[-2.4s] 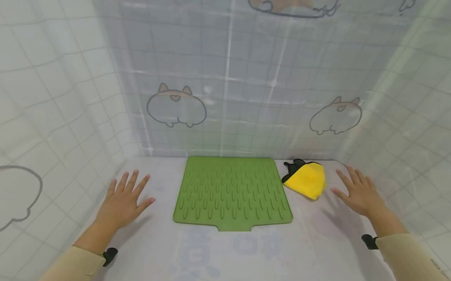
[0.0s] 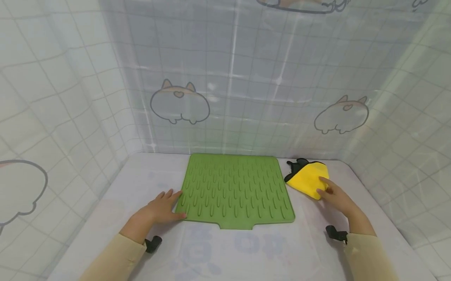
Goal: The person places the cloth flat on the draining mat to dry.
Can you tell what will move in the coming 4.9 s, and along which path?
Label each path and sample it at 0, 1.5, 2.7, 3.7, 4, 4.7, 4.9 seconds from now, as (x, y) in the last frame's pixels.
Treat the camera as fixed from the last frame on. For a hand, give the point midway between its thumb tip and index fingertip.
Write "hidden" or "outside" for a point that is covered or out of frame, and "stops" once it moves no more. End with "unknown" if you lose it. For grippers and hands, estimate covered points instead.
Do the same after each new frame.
yellow cloth with black trim: (309, 178) (305, 170) (275, 161) (234, 161) (226, 170) (225, 181) (224, 181)
right hand: (315, 185) (314, 166) (283, 159) (240, 158) (232, 165) (227, 179) (226, 182)

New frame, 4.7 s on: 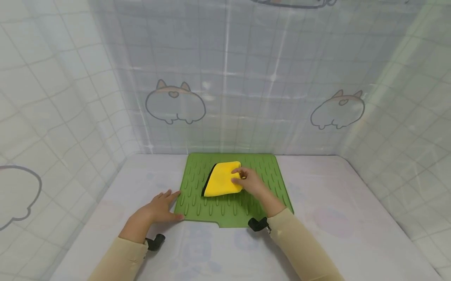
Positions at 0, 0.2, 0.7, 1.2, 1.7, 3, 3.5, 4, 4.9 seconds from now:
yellow cloth with black trim: (223, 180) (222, 180) (223, 181) (225, 182) (225, 182) (225, 182) (224, 182) (220, 182) (231, 173)
right hand: (225, 178) (224, 181) (228, 181) (240, 176) (247, 178) (242, 182) (238, 182) (235, 176) (265, 154)

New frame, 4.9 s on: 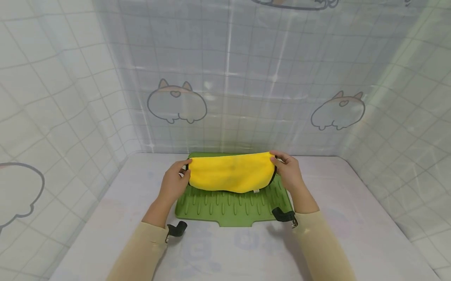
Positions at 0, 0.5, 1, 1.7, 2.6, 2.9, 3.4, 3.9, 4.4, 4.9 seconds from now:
yellow cloth with black trim: (232, 173) (231, 184) (231, 184) (232, 185) (233, 191) stops
left hand: (184, 166) (191, 177) (190, 188) (193, 189) (193, 201) (193, 202) (193, 203) (189, 194) (188, 180) (192, 177)
right hand: (265, 154) (258, 166) (256, 178) (258, 182) (263, 199) (264, 201) (265, 205) (267, 200) (259, 174) (253, 169)

